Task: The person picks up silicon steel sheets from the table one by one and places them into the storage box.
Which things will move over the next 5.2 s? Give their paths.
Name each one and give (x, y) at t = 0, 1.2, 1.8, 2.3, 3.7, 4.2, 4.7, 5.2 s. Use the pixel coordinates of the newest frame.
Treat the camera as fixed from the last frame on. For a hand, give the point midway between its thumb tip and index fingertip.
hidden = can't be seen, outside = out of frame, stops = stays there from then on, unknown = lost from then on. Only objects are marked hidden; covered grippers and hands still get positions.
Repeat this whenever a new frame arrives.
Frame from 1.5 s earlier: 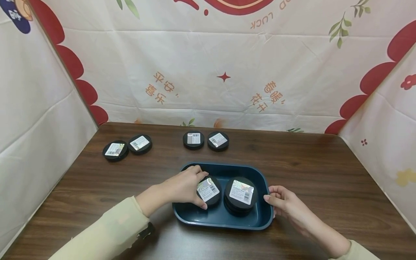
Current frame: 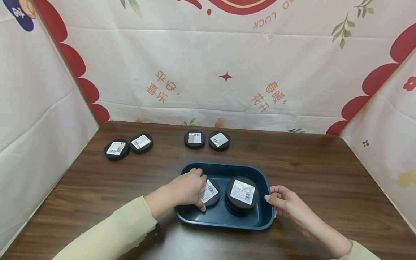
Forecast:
left hand: (212, 193) (220, 182) (210, 175) (200, 174) (171, 163) (161, 158) (146, 151) (132, 147)

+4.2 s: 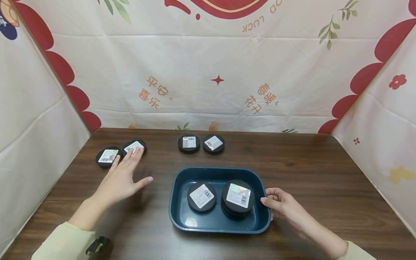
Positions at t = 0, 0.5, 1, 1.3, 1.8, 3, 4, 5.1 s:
left hand: (154, 163) (139, 157) (124, 154) (121, 153) (118, 152) (115, 156) (113, 161) (114, 157)

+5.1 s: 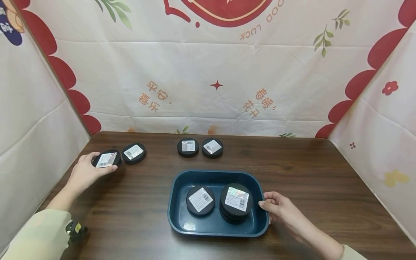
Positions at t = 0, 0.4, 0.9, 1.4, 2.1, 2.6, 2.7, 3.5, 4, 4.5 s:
round black sheet with white label: (107, 160) (113, 162) (131, 163) (145, 166) (172, 177) (188, 183) (191, 184) (201, 195) stops
left hand: (114, 159) (122, 161) (139, 161) (154, 165) (181, 176) (196, 183) (198, 184) (209, 194) (208, 197) (208, 198)

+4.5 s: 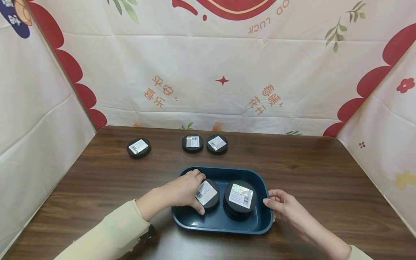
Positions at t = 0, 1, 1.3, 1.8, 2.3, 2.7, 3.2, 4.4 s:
left hand: (212, 194) (212, 190) (214, 184) (206, 180) (188, 174) (180, 171) (173, 170) (149, 156)

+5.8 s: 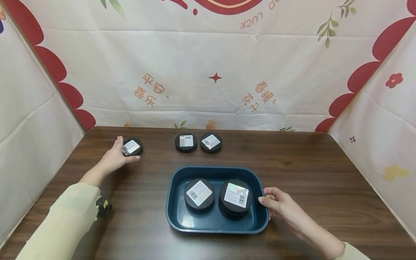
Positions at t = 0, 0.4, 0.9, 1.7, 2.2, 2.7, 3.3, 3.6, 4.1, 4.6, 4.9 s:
round black sheet with white label: (131, 147) (131, 147) (133, 150) (131, 149) (138, 148) (153, 153) (164, 158) (172, 162) (184, 170) (194, 178) (199, 185)
left hand: (137, 146) (136, 147) (137, 150) (137, 150) (144, 147) (161, 153) (172, 158) (179, 161) (191, 169) (200, 179) (206, 185)

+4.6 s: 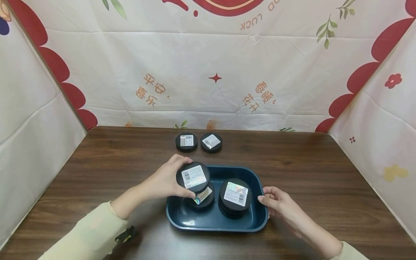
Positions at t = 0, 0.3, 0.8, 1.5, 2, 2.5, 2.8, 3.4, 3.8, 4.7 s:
round black sheet with white label: (194, 177) (199, 184) (201, 187) stops
left hand: (200, 178) (206, 184) (208, 189) (207, 189) (207, 189) (210, 186) (211, 184) (201, 171) (193, 162) (184, 141)

